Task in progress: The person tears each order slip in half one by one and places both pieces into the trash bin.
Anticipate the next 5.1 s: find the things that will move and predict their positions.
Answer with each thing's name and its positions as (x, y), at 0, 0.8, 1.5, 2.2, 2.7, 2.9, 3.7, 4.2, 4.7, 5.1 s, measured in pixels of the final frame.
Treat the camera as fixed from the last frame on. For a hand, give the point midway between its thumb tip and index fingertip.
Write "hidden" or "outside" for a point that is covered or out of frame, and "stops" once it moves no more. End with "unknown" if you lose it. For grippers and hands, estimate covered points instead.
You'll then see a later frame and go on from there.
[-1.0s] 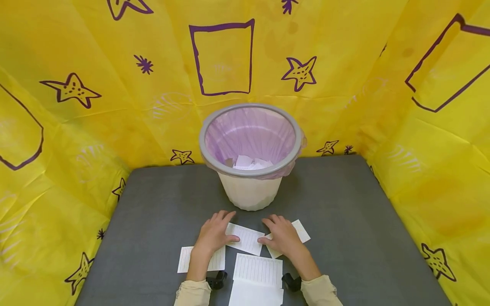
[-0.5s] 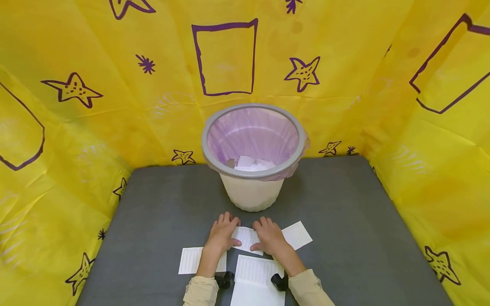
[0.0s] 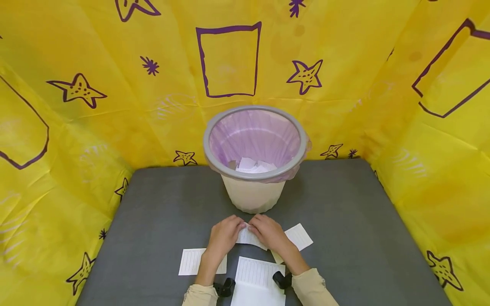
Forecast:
white lined order slip: (250, 236) (256, 210) (261, 208) (259, 206) (234, 205) (236, 206) (206, 205) (186, 202) (174, 197) (172, 190)
torn half of lined slip: hidden hidden hidden hidden (280, 205) (279, 206) (300, 208) (318, 207) (332, 204) (335, 195)
left hand: (241, 228) (248, 201) (251, 196) (245, 195) (230, 189) (234, 192) (204, 195) (183, 192) (170, 186) (168, 179)
right hand: (245, 230) (254, 200) (259, 192) (262, 191) (268, 191) (268, 190) (290, 194) (309, 192) (322, 190) (326, 182)

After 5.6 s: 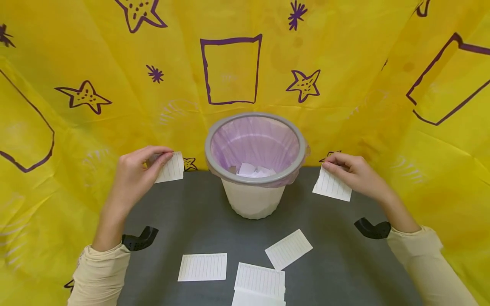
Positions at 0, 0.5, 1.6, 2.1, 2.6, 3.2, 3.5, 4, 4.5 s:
white lined order slip: (171, 167) (182, 146) (218, 127) (236, 137) (242, 143) hidden hidden hidden hidden
torn half of lined slip: (332, 184) (328, 163) (289, 132) (276, 139) (268, 144) hidden hidden hidden hidden
left hand: (168, 157) (180, 131) (220, 112) (240, 124) (247, 128) (244, 130) (231, 140) (205, 164) (196, 194)
right hand: (323, 171) (318, 149) (278, 117) (263, 127) (258, 133) (259, 135) (271, 142) (305, 161) (312, 185)

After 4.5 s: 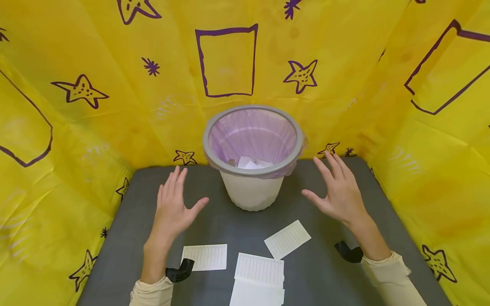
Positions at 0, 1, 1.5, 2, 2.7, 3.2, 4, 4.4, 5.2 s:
white lined order slip: (287, 240) (287, 240) (287, 240) (277, 238) (278, 238) (272, 233) (263, 212) (256, 187) (271, 180)
left hand: (194, 187) (229, 217) (267, 230) (271, 234) (271, 234) (264, 229) (248, 196) (247, 169) (253, 164)
right hand: (309, 177) (292, 228) (285, 235) (275, 236) (276, 238) (271, 228) (261, 195) (261, 168) (269, 163)

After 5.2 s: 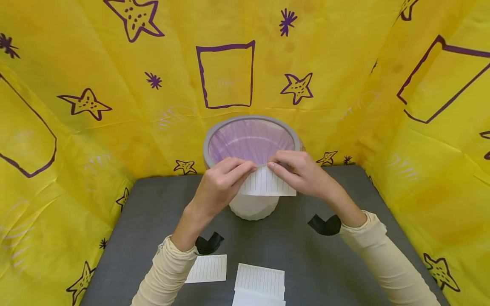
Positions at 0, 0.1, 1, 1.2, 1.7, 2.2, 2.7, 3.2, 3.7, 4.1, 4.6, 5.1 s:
white lined order slip: (264, 183) (264, 184) (262, 189) (262, 192) (247, 193) (233, 193) (217, 197) (202, 200) (193, 195) (188, 192) (184, 184) (187, 164)
torn half of lined slip: hidden hidden hidden hidden (281, 190) (293, 190) (299, 192) (306, 192) (312, 188) (314, 183) (319, 176) (317, 162)
left hand: (251, 172) (251, 172) (249, 177) (247, 179) (246, 181) (233, 181) (217, 185) (200, 188) (190, 183) (185, 179) (180, 171) (182, 150)
right hand: (267, 170) (267, 171) (268, 177) (269, 179) (270, 179) (283, 178) (291, 180) (299, 181) (306, 178) (308, 173) (314, 165) (312, 149)

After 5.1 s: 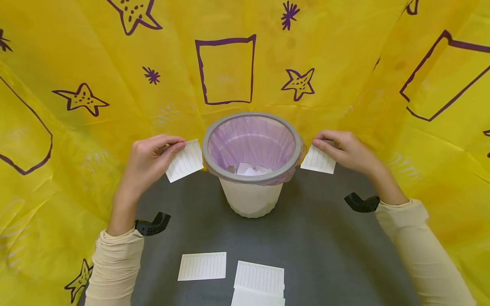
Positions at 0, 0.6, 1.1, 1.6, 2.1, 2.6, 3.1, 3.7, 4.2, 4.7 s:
white lined order slip: (185, 162) (167, 135) (192, 134) (214, 130) (227, 127) (238, 160) hidden hidden hidden hidden
torn half of lined slip: (318, 160) (319, 151) (300, 135) (284, 130) (275, 129) (269, 138) hidden hidden hidden hidden
left hand: (181, 147) (162, 119) (189, 118) (213, 114) (227, 114) (236, 124) (239, 125) (244, 131) (229, 140) (199, 174)
right hand: (314, 147) (312, 138) (292, 121) (275, 117) (266, 116) (258, 126) (258, 130) (258, 132) (274, 137) (304, 169)

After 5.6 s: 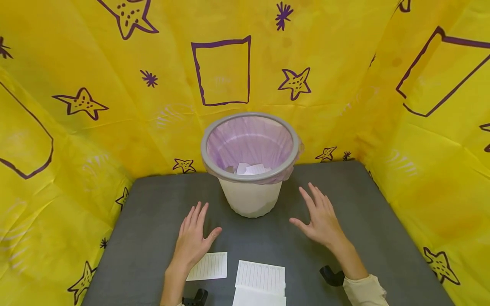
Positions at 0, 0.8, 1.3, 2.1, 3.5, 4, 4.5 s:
white lined order slip: (260, 276) (260, 276) (261, 277) (260, 274) (254, 250) (254, 254) (254, 247)
left hand: (210, 218) (250, 253) (251, 271) (254, 268) (250, 245) (251, 243) (249, 238)
right hand: (293, 206) (269, 251) (264, 269) (262, 264) (251, 246) (254, 240) (255, 236)

